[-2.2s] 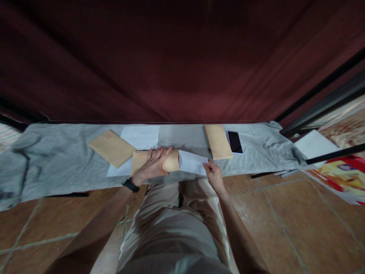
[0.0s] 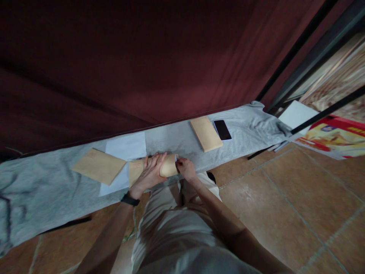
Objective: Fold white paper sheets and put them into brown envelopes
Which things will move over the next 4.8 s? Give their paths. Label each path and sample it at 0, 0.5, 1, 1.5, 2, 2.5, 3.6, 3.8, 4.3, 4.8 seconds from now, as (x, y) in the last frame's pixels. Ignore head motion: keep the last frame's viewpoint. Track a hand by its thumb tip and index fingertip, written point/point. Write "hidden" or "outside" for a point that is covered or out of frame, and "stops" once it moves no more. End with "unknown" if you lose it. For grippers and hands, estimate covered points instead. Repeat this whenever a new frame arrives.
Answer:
brown envelope: (153, 169) (153, 168) (154, 167) (156, 164) (173, 143) (169, 146) (168, 149) stops
left hand: (165, 177)/(165, 154) (166, 176)/(166, 154) (166, 175)/(166, 153) (169, 175)/(167, 153) (171, 167)/(171, 165) (178, 166)/(176, 165) (169, 166)/(165, 162) (162, 163)/(161, 161) (174, 140)/(175, 132) (177, 144)/(177, 136)
right hand: (178, 164)/(175, 166) (177, 163)/(179, 161) (177, 164)/(177, 166) (178, 163)/(180, 165) (184, 159)/(186, 162) (181, 164)/(182, 164) (183, 168)/(176, 163) (183, 170)/(176, 165) stops

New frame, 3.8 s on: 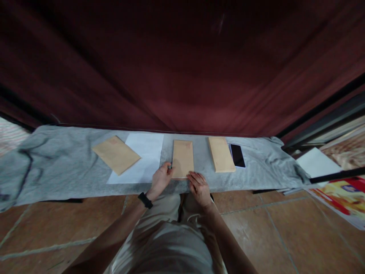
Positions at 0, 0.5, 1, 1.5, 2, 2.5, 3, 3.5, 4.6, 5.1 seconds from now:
left hand: (173, 169)/(172, 167) (190, 150)/(193, 143) (191, 155)/(193, 148) (189, 169)/(193, 160) (187, 184)/(191, 172) (186, 194)/(189, 178) stops
right hand: (192, 184)/(186, 176) (191, 185)/(185, 176) (191, 185)/(186, 176) (191, 184)/(187, 176) (191, 185)/(187, 177) (194, 178)/(189, 173) (186, 171)/(183, 165) (188, 161)/(187, 155) (181, 155)/(182, 146) (175, 166)/(172, 158)

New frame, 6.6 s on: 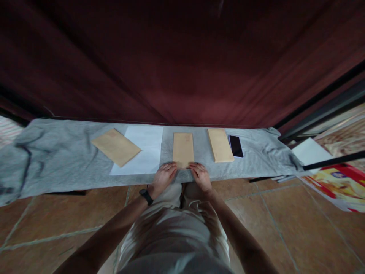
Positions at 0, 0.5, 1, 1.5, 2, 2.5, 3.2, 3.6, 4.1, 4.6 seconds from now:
brown envelope: (183, 150) (183, 150) (183, 150) (183, 149) (184, 150) (183, 150) (183, 150) (183, 150) (183, 150) (189, 144)
left hand: (176, 171)/(178, 170) (177, 168)/(176, 170) (175, 166)/(175, 168) (175, 166)/(176, 168) (175, 166)/(177, 168) (189, 148)/(190, 141) (190, 160)/(194, 155) (184, 175)/(188, 165) (179, 168)/(176, 158) (187, 165)/(186, 163)
right hand: (192, 170)/(188, 168) (191, 167)/(189, 166) (192, 167)/(191, 165) (176, 180)/(175, 169) (188, 177)/(186, 167) (190, 176)/(187, 167) (190, 176)/(187, 167) (190, 176)/(187, 167) (191, 176)/(188, 167) (189, 167)/(187, 166)

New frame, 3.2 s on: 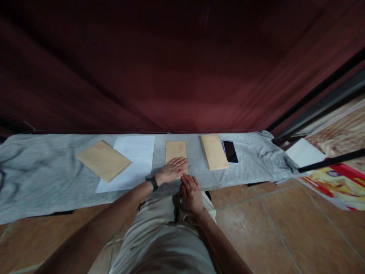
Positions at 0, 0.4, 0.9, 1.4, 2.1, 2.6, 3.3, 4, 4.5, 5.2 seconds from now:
brown envelope: (176, 159) (176, 160) (176, 160) (181, 154) (185, 160) (179, 161) stops
left hand: (183, 170)/(188, 164) (178, 187)/(182, 176) (172, 180)/(169, 169) (180, 176)/(178, 175) (183, 178)/(180, 179) (172, 179)/(171, 172) (181, 153)/(181, 145) (186, 157)/(189, 149) (187, 168)/(191, 159) (186, 184)/(192, 173)
right hand: (184, 187)/(181, 178) (184, 188)/(181, 178) (185, 188)/(181, 178) (183, 178)/(181, 176) (183, 177)/(181, 182) (186, 188)/(181, 179) (186, 188)/(182, 180) (186, 189)/(182, 179) (187, 189)/(182, 180) (189, 189)/(185, 183)

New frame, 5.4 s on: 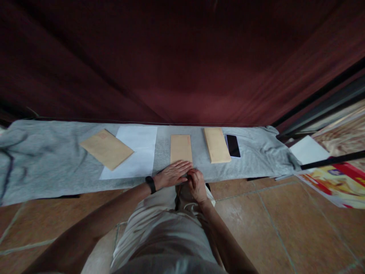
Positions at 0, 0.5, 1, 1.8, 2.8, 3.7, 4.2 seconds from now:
left hand: (188, 181)/(192, 168) (182, 188)/(188, 173) (179, 185)/(186, 174) (177, 184)/(184, 174) stops
right hand: (190, 180)/(186, 175) (191, 180)/(186, 175) (191, 180)/(186, 175) (191, 180)/(186, 173) (187, 155)/(186, 148) (172, 148)/(173, 139) (175, 148)/(176, 140)

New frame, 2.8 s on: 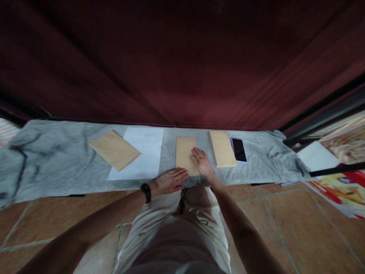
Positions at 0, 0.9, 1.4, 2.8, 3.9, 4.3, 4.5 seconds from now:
left hand: (183, 188)/(188, 177) (184, 189)/(189, 177) (184, 189)/(189, 176) (183, 187)/(186, 176) (181, 185)/(186, 177) (177, 185)/(181, 176) (189, 182)/(191, 170)
right hand: (193, 158)/(192, 151) (178, 150)/(178, 142) (181, 150)/(182, 143) (187, 179)/(183, 169) (198, 183)/(193, 175) stops

